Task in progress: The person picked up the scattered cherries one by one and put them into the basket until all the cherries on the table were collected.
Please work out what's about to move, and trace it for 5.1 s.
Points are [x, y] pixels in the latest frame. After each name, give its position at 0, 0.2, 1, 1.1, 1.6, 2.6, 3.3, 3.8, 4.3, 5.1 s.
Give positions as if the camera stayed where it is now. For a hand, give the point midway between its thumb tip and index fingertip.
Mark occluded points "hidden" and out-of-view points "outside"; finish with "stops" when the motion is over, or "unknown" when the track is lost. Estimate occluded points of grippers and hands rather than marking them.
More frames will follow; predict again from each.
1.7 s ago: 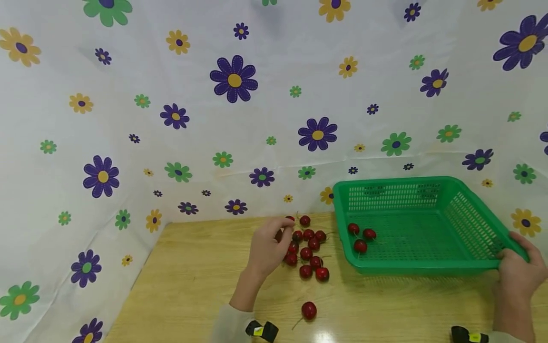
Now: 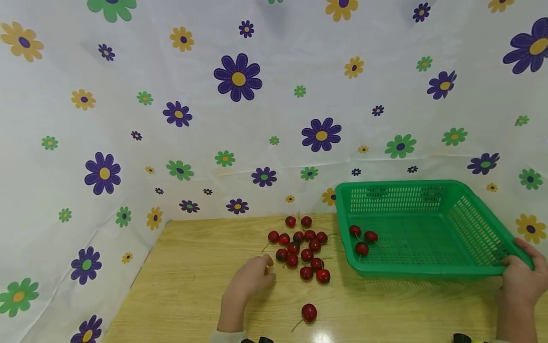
red cherry with stem: [309, 312] [309, 312] [309, 312] [309, 312] [309, 312] [303, 299] [313, 285] [326, 228] [354, 197] [367, 229]
left hand: [266, 265] [266, 263] [262, 260] [261, 258] [281, 297] [278, 309] [287, 281] [300, 233] [328, 205] [344, 222]

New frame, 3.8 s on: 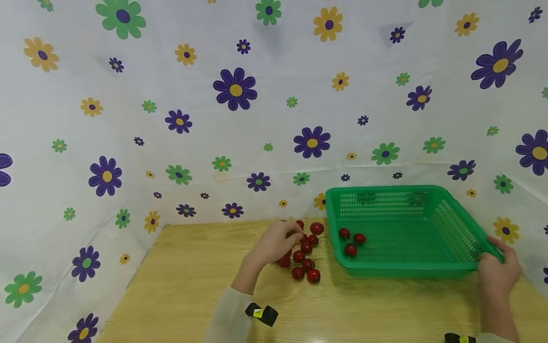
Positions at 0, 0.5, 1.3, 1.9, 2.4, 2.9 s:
red cherry with stem: [317, 229] [343, 200] [355, 231] [357, 240] [358, 246] [359, 246]
left hand: [292, 233] [319, 208] [334, 224] [335, 233] [341, 236] [340, 235]

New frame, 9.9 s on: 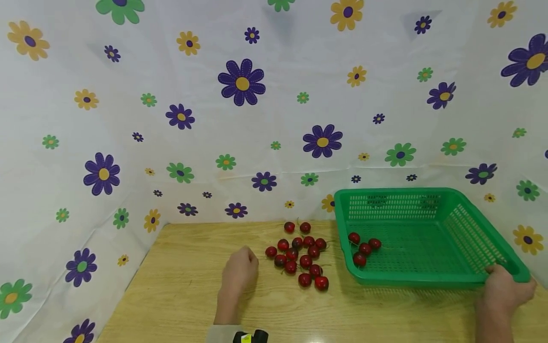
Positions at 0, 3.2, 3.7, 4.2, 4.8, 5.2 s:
red cherry with stem: [271, 252] hidden hidden [367, 240] stops
left hand: [247, 255] [349, 231] [357, 225] [340, 240] [278, 227] [253, 226]

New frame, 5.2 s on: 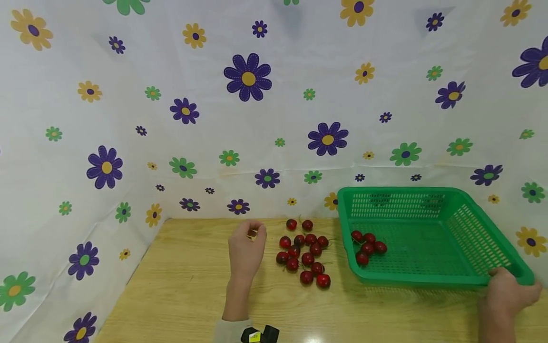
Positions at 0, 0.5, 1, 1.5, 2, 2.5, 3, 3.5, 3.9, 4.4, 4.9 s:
left hand: [256, 223] [249, 224] [250, 225] [251, 227] [251, 228] [255, 233] [261, 247] [262, 261] stops

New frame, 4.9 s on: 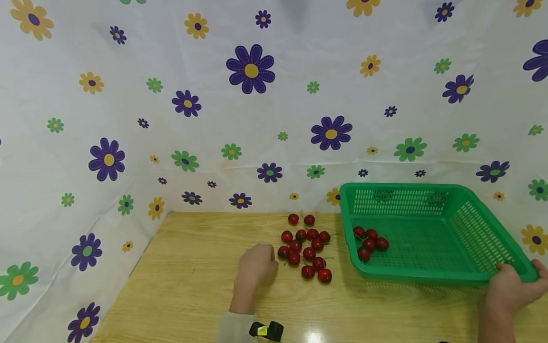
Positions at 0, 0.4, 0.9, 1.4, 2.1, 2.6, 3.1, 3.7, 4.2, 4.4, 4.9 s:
red cherry with stem: [295, 247] [295, 247] [295, 247] [295, 247] [294, 246] [296, 250] [294, 244] [307, 230] [363, 232] [380, 238] [375, 264]
left hand: [263, 258] [274, 260] [274, 257] [275, 258] [278, 253] [277, 248] [277, 241] [289, 230] [337, 230] [353, 231] [358, 244]

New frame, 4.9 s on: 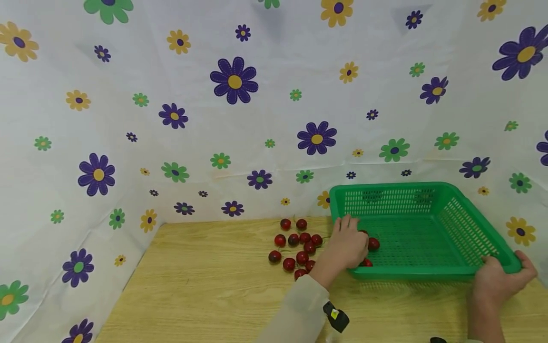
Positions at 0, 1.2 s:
left hand: [349, 245] [339, 229]

